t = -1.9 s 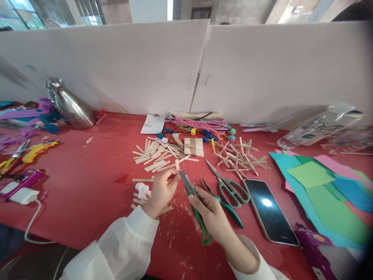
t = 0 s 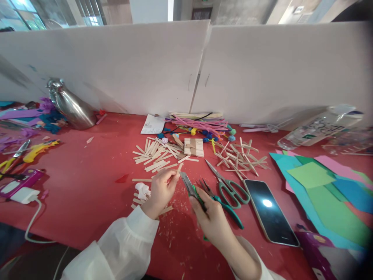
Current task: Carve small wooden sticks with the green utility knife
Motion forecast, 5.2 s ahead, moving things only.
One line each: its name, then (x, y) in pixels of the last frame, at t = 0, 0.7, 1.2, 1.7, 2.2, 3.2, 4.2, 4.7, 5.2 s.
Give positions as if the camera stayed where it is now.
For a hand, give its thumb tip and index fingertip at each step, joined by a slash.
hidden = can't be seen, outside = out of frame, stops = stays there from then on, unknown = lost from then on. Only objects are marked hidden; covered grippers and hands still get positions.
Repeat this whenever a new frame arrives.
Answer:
green utility knife: (198, 198) (203, 193) (219, 183) (200, 193) (198, 195) (197, 196) (198, 196) (195, 198) (211, 186)
flat wooden craft stick: (179, 170) (179, 166) (198, 185) (184, 167) (178, 166) (178, 168) (178, 167) (177, 170) (186, 170)
left hand: (177, 173)/(179, 178) (183, 174)/(181, 179) (191, 189)/(192, 191) (181, 174)/(178, 179) (181, 173)/(177, 176) (178, 174)/(177, 178) (180, 173)/(178, 177) (177, 175)/(177, 179) (184, 176)/(181, 184)
right hand: (192, 198)/(189, 197) (198, 189)/(200, 195) (207, 181)/(213, 188) (196, 192)/(194, 183) (196, 195)/(191, 186) (195, 197)/(188, 185) (196, 196)/(190, 184) (191, 197)/(187, 187) (202, 186)/(206, 192)

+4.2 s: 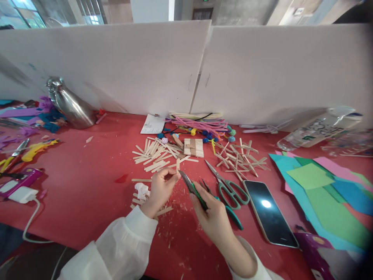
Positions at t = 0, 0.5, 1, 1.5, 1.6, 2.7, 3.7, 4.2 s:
green utility knife: (198, 196) (195, 198) (210, 186) (218, 184) (220, 184) (202, 192) (199, 195) (197, 198)
flat wooden craft stick: (178, 167) (177, 170) (186, 170) (197, 189) (198, 189) (181, 164) (178, 167) (177, 170)
left hand: (180, 173)/(178, 178) (176, 175)/(177, 179) (183, 177)/(180, 184) (195, 190)/(188, 200) (195, 188)/(189, 202) (179, 171)/(177, 174) (182, 173)/(176, 176) (179, 174)/(174, 180)
right hand: (195, 197)/(190, 185) (190, 198)/(186, 187) (201, 187)/(205, 193) (206, 183)/(211, 186) (207, 182)/(212, 185) (195, 192)/(196, 193) (195, 194)/(190, 191) (193, 198)/(190, 198)

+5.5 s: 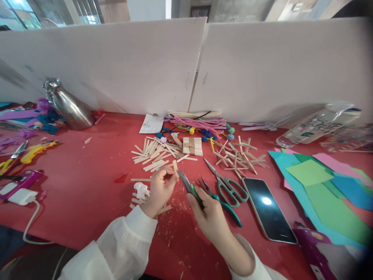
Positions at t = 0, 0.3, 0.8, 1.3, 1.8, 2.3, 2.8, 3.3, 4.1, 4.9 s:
green utility knife: (195, 196) (195, 196) (194, 196) (192, 201) (206, 184) (219, 180) (198, 191) (196, 192) (196, 198) (215, 180)
flat wooden craft stick: (175, 168) (176, 168) (177, 169) (175, 171) (183, 167) (198, 190) (181, 165) (183, 166) (183, 167) (172, 161)
left hand: (177, 174)/(174, 177) (178, 174)/(175, 178) (177, 173)/(176, 179) (173, 175)/(173, 181) (184, 177)/(181, 180) (199, 195)/(198, 194) (178, 170)/(176, 178) (177, 171)/(177, 177) (177, 172)/(177, 177) (171, 168)/(171, 174)
right hand: (190, 196)/(189, 200) (191, 197)/(188, 195) (192, 198)/(188, 194) (186, 196)/(190, 207) (201, 183)/(204, 191) (206, 180)/(208, 176) (195, 192)/(193, 182) (193, 194)/(188, 184) (189, 193)/(187, 189) (206, 185)/(207, 185)

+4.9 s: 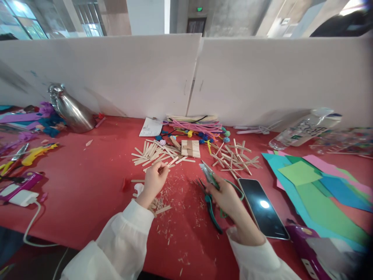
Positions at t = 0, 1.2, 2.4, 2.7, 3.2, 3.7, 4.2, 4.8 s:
green utility knife: (212, 180) hidden (201, 175) (203, 185) (241, 207) (232, 213) (233, 213) (236, 216)
flat wooden craft stick: (171, 163) (170, 168) (177, 183) (182, 208) (187, 214) (190, 217) (187, 221) (183, 222)
left hand: (170, 169)/(170, 175) (166, 166)/(167, 167) (178, 189)/(179, 168) (186, 214)/(189, 188) (183, 249)/(187, 208) (182, 216)/(192, 209) (182, 209)/(182, 212) (181, 220)/(181, 219)

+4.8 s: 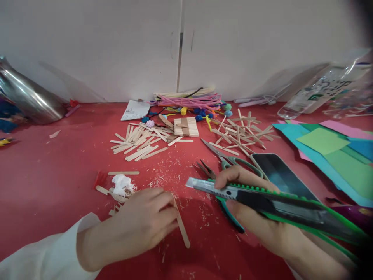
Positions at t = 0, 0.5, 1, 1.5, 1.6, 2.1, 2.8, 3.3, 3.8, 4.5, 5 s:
green utility knife: (271, 205) (250, 222) (227, 230) (217, 228) (216, 228) (218, 227) (220, 227) (216, 234) (216, 237) (218, 239) (219, 232)
flat wooden craft stick: (181, 224) (189, 218) (189, 216) stops
left hand: (177, 222)/(178, 220) (181, 273)/(192, 222) (181, 260)/(196, 222) (179, 244)/(197, 223) (177, 237)/(188, 217) (177, 249)/(191, 224) (179, 258)/(200, 225) (181, 255)/(198, 222) (179, 271)/(196, 222) (180, 271)/(199, 225) (183, 271)/(201, 225)
right hand: (223, 196)/(221, 193) (204, 207)/(191, 202) (203, 217)/(191, 213) (204, 217)/(190, 216) (204, 217)/(190, 218) (206, 215)/(191, 216) (202, 211)/(191, 215) (201, 219)/(191, 222) (203, 222)/(193, 225) (206, 228)/(193, 229) (200, 218)/(191, 219)

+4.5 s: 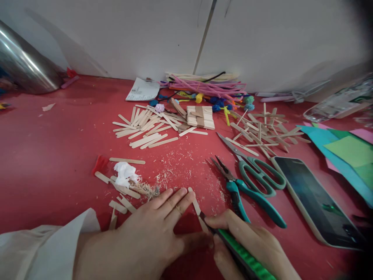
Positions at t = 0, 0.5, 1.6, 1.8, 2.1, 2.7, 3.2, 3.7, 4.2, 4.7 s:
green utility knife: (241, 254) (245, 247) (263, 251) (262, 250) (262, 248) (272, 249) (282, 248) (281, 258) (271, 263) (247, 267)
left hand: (188, 278)/(213, 230) (192, 279)/(215, 230) outside/(214, 232) outside/(214, 233) outside/(215, 233) outside/(211, 236) outside/(207, 234) (186, 232)/(191, 230) (185, 231)/(190, 231) (188, 241)/(192, 232)
right hand: (223, 236)/(209, 236) (218, 225)/(209, 226) (229, 224)/(219, 218) (223, 224)/(213, 226) (220, 218)/(211, 220) (228, 218)/(218, 217) (231, 217)/(221, 217) (226, 227)/(217, 228) (222, 234)/(212, 234) (227, 245)/(211, 242)

